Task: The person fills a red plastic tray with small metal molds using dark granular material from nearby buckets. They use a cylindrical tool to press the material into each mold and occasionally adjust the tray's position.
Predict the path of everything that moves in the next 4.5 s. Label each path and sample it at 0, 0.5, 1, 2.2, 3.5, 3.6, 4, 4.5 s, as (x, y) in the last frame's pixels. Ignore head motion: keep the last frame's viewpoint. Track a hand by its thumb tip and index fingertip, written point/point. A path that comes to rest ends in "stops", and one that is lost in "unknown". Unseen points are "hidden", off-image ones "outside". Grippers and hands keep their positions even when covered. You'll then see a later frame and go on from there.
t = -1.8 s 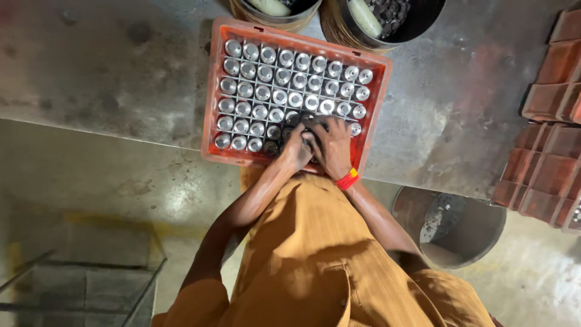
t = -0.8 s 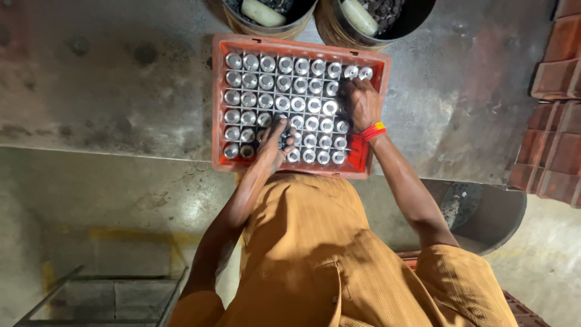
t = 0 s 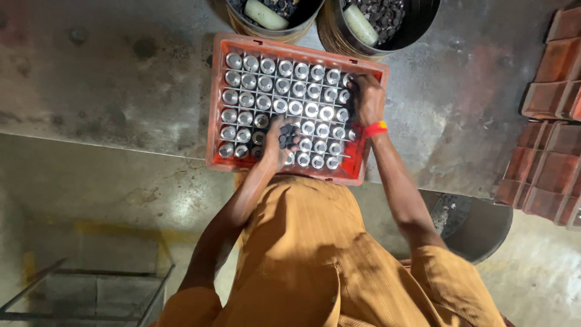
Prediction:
handful of small dark pieces: (288, 136) (299, 133) (297, 133) (298, 136) (300, 141) (301, 140) (307, 146) (294, 145)
left hand: (284, 120)/(293, 123) (304, 124)/(308, 116) (293, 118)/(302, 122) (301, 120)/(309, 121) (305, 127)/(305, 127) (305, 125)/(310, 125) (316, 136)/(317, 136) (298, 133)/(303, 136)
right hand: (354, 84)/(353, 79) (331, 111)/(334, 98) (371, 83)/(369, 77) (357, 101)/(362, 90) (361, 118)/(357, 110) (357, 114)/(356, 107) (326, 145)/(324, 140) (354, 134)/(351, 127)

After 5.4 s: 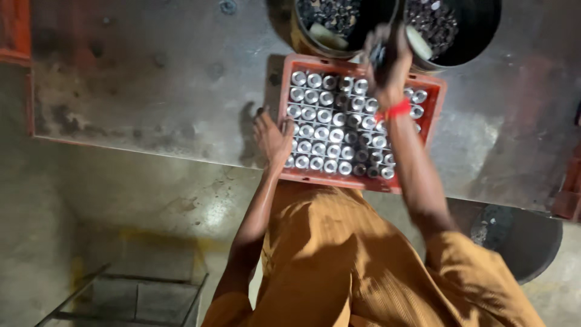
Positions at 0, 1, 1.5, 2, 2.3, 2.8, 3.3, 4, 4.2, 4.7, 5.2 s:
red plastic tray of metal molds: (358, 124) (351, 122) (368, 131) (368, 133) (368, 133) (367, 129) stops
pale cylindrical pressing tool: (328, 36) (433, 74) (431, 153) (421, 165) (425, 148) (428, 143) (432, 130) (454, 92) (431, 89) (411, 86) (405, 86)
left hand: (292, 117)/(271, 107) (294, 116)/(268, 109) (301, 142)/(289, 136) (299, 145)/(290, 142) (301, 142)/(285, 139) (302, 142)/(283, 138) (299, 140)/(281, 138) (300, 139)/(282, 135) (300, 139)/(282, 135) (298, 140)/(279, 139) (294, 140)/(275, 140)
right hand: (402, 28)/(381, 32) (469, 75)/(459, 52) (445, 166)/(473, 150) (428, 181)/(447, 170) (434, 166)/(452, 155) (442, 156)/(458, 145) (449, 140)/(471, 126) (461, 107)/(484, 92) (440, 98)/(458, 83) (421, 97)/(440, 79) (396, 106)/(410, 91)

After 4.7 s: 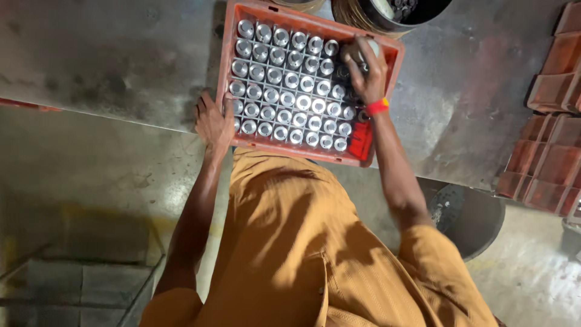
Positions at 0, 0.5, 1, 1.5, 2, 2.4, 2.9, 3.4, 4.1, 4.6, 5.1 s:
red plastic tray of metal molds: (309, 84) (306, 84) (302, 88) (302, 90) (303, 91) (303, 92) (302, 93) (304, 96) (296, 97) (288, 98) (289, 97)
pale cylindrical pressing tool: (363, 51) (350, 51) (370, 64) (346, 85) (328, 112) (341, 120) (339, 134) (334, 145) (304, 135) (283, 119) (282, 94)
left hand: (230, 96)/(210, 95) (224, 95)/(204, 95) (224, 95)/(203, 95) (221, 95)/(200, 94) (220, 97)/(201, 94) (216, 97)/(196, 94) (214, 96)/(196, 93) (217, 97)/(198, 95) (202, 98)/(190, 96) (195, 99)/(183, 96) (191, 97)/(181, 95)
right hand: (361, 48)/(379, 26) (334, 57)/(346, 37) (359, 66)/(381, 47) (335, 88)/(349, 70) (324, 112)/(333, 99) (332, 124)/(347, 110) (330, 139)/(344, 125) (328, 151)/(338, 138) (292, 142)/(294, 129) (275, 128)/(284, 114) (278, 98)/(280, 79)

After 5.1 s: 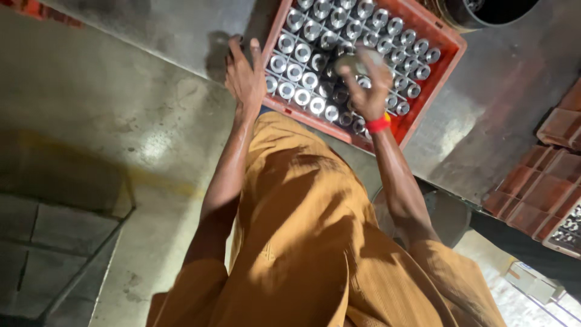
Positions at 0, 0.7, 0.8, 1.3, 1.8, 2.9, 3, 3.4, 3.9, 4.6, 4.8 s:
red plastic tray of metal molds: (355, 70) (356, 62) (355, 61) (358, 59) (360, 54) (357, 24) (357, 22) (362, 31) (360, 41) (358, 49) (356, 45)
pale cylindrical pressing tool: (357, 64) (396, 46) (383, 52) (397, 26) outside outside outside (327, 11) (319, 36) (326, 57) (321, 69)
left hand: (254, 42)/(239, 38) (253, 38)/(240, 33) (254, 37)/(240, 33) (252, 33)/(241, 33) (253, 35)/(243, 33) (258, 29)/(250, 21) (264, 31)/(253, 15) (271, 36)/(254, 18) (267, 34)/(250, 23) (270, 40)/(255, 28) (270, 36)/(254, 22)
right hand: (349, 67)/(363, 47) (384, 49)/(405, 32) (381, 50)/(402, 30) (396, 25)/(427, 1) outside outside outside (318, 20)/outside (316, 41)/(328, 25) (313, 66)/(327, 48) (315, 79)/(327, 60)

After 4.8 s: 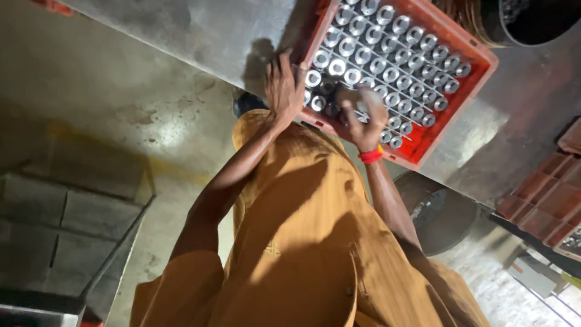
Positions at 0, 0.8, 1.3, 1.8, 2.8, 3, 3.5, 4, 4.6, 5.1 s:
pale cylindrical pressing tool: (354, 98) (341, 92) (340, 97) (352, 69) (386, 11) (379, 5) outside (392, 16) (360, 106) (419, 74)
left hand: (305, 64)/(290, 49) (301, 64)/(288, 51) (294, 60)/(288, 54) (295, 60)/(289, 54) (295, 61)/(289, 53) (294, 62)/(288, 53) (292, 61)/(286, 52) (291, 63)/(286, 54) (294, 63)/(290, 53) (304, 65)/(292, 51)
right hand: (347, 106)/(361, 91) (334, 99)/(346, 85) (322, 103)/(330, 89) (336, 77)/(347, 63) (382, 12)/outside (368, 3)/outside outside (389, 16)/outside (358, 99)/(383, 85) (428, 73)/(455, 57)

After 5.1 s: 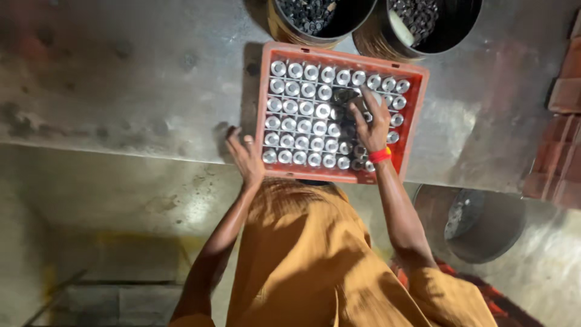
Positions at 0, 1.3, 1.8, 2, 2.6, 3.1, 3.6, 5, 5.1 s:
pale cylindrical pressing tool: (366, 102) (314, 2) stops
handful of small dark pieces: hidden hidden (336, 110) (312, 92) (296, 73) (320, 95) (333, 84) (365, 85) (366, 85)
left hand: (249, 137)/(239, 128) (256, 128)/(243, 126) (277, 127)/(262, 115) (282, 98)/(275, 84) (287, 66)/(271, 48) (282, 73)/(273, 61) (303, 83)/(300, 69) (355, 77)/(344, 56) (360, 76)/(345, 58)
right hand: (354, 107)/(367, 89) outside (331, 110)/(332, 97) (308, 92)/(313, 77) (286, 75)/(291, 65) (317, 83)/(321, 70) (327, 82)/(331, 70) (358, 80)/(363, 71) (358, 80)/(363, 73)

